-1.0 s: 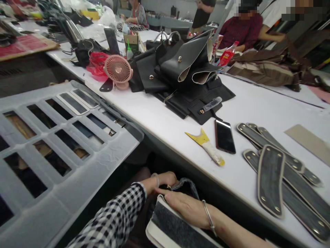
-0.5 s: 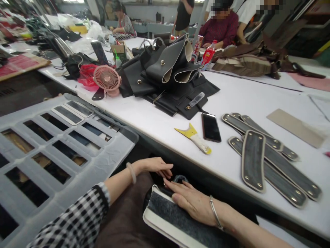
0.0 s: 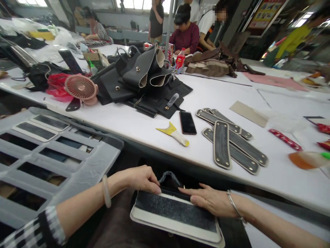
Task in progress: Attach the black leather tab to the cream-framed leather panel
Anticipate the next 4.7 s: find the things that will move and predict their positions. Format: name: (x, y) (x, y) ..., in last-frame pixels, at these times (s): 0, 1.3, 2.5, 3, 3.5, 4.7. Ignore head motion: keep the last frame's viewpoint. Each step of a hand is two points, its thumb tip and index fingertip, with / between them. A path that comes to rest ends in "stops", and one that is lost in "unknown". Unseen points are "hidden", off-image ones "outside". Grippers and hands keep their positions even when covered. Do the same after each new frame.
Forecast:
black leather bag with cream-framed base panel: (175, 212) (172, 209) (173, 209) (176, 206) (174, 210) (172, 203)
left hand: (158, 194)/(160, 194) (195, 223)/(194, 224) (198, 222)/(193, 223) (194, 218)/(195, 218) (199, 222)/(197, 220) (142, 208)/(145, 205)

